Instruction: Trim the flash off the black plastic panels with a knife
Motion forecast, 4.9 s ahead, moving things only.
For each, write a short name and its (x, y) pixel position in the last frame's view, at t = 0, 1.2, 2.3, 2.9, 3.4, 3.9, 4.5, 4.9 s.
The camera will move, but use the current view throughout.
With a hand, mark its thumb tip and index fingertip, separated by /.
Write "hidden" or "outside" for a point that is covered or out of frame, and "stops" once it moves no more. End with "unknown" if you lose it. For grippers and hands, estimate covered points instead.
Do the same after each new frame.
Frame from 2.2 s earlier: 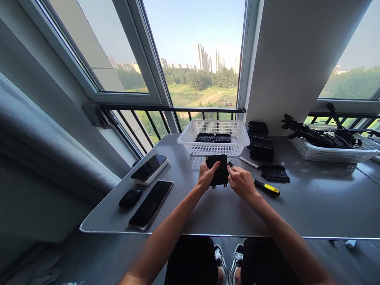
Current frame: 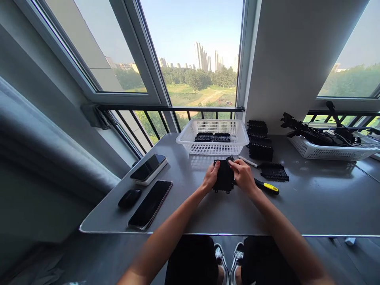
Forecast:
black plastic panel: (224, 176) (226, 179) (224, 178) (209, 158) (215, 156) (222, 166) (226, 171) (225, 169)
gray sandpaper strip: (230, 161) (225, 161) (222, 165) (219, 170) (235, 163) (240, 160) (237, 160) (237, 163)
left hand: (220, 161)/(222, 167) (218, 161)/(223, 165) (215, 160)/(226, 167) (205, 156)/(203, 154) (211, 160)/(210, 154) (222, 168)/(216, 161) (227, 168)/(227, 165) (222, 163)/(225, 161)
right hand: (231, 167)/(224, 161) (228, 168)/(220, 163) (225, 173)/(215, 169) (227, 171)/(221, 173) (240, 160)/(238, 162) (245, 158)/(243, 156) (238, 161)/(235, 155) (239, 161)/(235, 154)

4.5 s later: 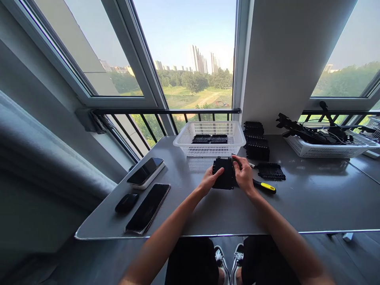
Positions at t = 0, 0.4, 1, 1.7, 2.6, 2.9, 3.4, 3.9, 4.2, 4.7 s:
black plastic panel: (224, 173) (222, 170) (222, 171) (221, 170) (209, 162) (214, 165) (224, 161) (220, 161) stops
gray sandpaper strip: (235, 161) (235, 164) (233, 162) (234, 161) (229, 170) (222, 187) stops
white marker pen: (252, 165) (252, 165) (252, 165) (252, 165) (252, 165) (252, 165) (252, 165) (240, 162) (241, 157) (237, 157)
left hand: (225, 169)/(225, 167) (220, 164)/(222, 162) (224, 169)/(222, 163) (224, 169)/(221, 162) (213, 163)/(207, 159) (210, 168)/(210, 172) (212, 161)/(217, 163) (217, 164)/(217, 164) stops
right hand: (235, 162)/(232, 156) (236, 162)/(233, 155) (233, 164)/(230, 156) (232, 164)/(228, 157) (232, 170)/(224, 172) (228, 166)/(225, 164) (230, 164)/(229, 160) (243, 166)/(241, 162) (243, 162)/(241, 156) (245, 158)/(241, 152)

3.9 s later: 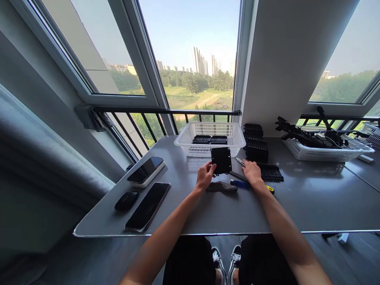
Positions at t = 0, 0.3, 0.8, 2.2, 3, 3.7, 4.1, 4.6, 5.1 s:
black plastic panel: (221, 161) (218, 158) (219, 159) (223, 162) (224, 164) (230, 169) (224, 165) (216, 161) (220, 167)
white marker pen: (242, 162) (243, 157) (243, 155) (238, 164) (237, 170) (242, 165) (252, 159) (246, 164) (248, 170)
left hand: (217, 164)/(217, 164) (215, 162)/(215, 161) (216, 163)/(215, 162) (220, 166)/(219, 164) (221, 167)/(222, 167) (226, 172)/(227, 174) (220, 166)/(220, 170) (209, 161)/(209, 167) (213, 161)/(212, 169)
right hand: (243, 167)/(240, 162) (243, 163)/(241, 157) (245, 159)/(242, 152) (232, 166)/(233, 168) (230, 170)/(232, 171) (236, 164)/(237, 163) (246, 158)/(247, 156) (248, 169)/(241, 165) (239, 165)/(236, 163)

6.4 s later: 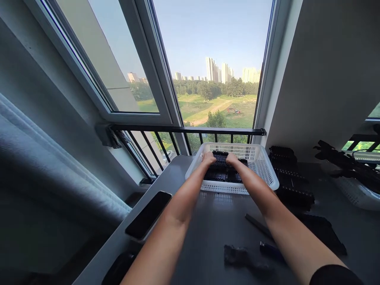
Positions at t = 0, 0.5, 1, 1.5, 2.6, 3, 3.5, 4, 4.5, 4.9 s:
black plastic panel: (318, 232) (318, 232) (318, 232) (318, 232) (254, 202) (245, 196) (247, 196) (258, 204) (268, 216) (271, 219)
blue utility knife: (271, 250) (271, 250) (271, 250) (271, 250) (271, 250) (271, 250) (272, 239) (272, 256) (268, 261) (270, 260)
left hand: (217, 159)/(214, 158) (219, 157)/(216, 155) (216, 172)/(220, 165) (241, 215)/(246, 220) (246, 224)/(243, 207) (238, 212)/(234, 199) (239, 215)/(235, 198) (251, 230)/(246, 207) (261, 241)/(259, 220) (263, 242)/(261, 224)
right hand: (223, 159)/(226, 159) (221, 161)/(224, 160) (261, 168)/(255, 161) (335, 251)/(316, 234) (270, 234)/(258, 223) (277, 248)/(275, 244) (271, 246)/(270, 243) (266, 245)/(258, 246) (267, 245)/(268, 262) (268, 245)/(270, 260)

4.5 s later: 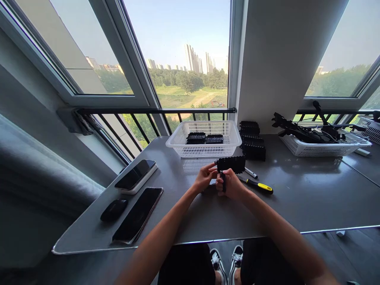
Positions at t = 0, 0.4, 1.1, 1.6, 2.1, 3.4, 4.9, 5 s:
black plastic panel: (231, 165) (233, 167) (232, 166) (228, 164) (227, 162) (225, 159) (230, 165) (231, 166)
blue utility knife: (223, 181) (226, 181) (229, 178) (237, 169) (240, 170) (239, 167) (231, 175) (231, 175)
left hand: (220, 171)/(221, 164) (222, 173)/(223, 167) (221, 173)/(223, 166) (218, 170)/(219, 162) (217, 169)/(218, 160) (218, 168)/(212, 156) (224, 175)/(221, 173) (224, 176)/(221, 173)
right hand: (223, 172)/(223, 181) (224, 173)/(225, 181) (230, 170)/(230, 176) (238, 165)/(239, 171) (242, 163)/(242, 169) (227, 166)/(234, 168) (230, 168)/(230, 174) (230, 168)/(231, 174)

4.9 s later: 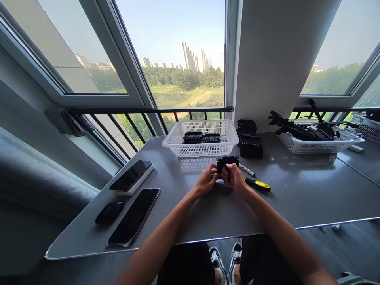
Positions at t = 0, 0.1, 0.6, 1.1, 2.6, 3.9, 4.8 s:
blue utility knife: (228, 174) (229, 174) (231, 172) (230, 173) (242, 162) (224, 180) (237, 169)
left hand: (221, 174)/(218, 172) (221, 175)/(219, 173) (220, 175)/(218, 172) (220, 175)/(219, 172) (213, 165)/(213, 165) (221, 172)/(217, 169) (215, 167)/(210, 165)
right hand: (227, 166)/(227, 173) (227, 167)/(228, 173) (232, 164)/(232, 170) (230, 165)/(230, 171) (233, 164)/(238, 163) (223, 172)/(224, 178) (237, 162)/(238, 168)

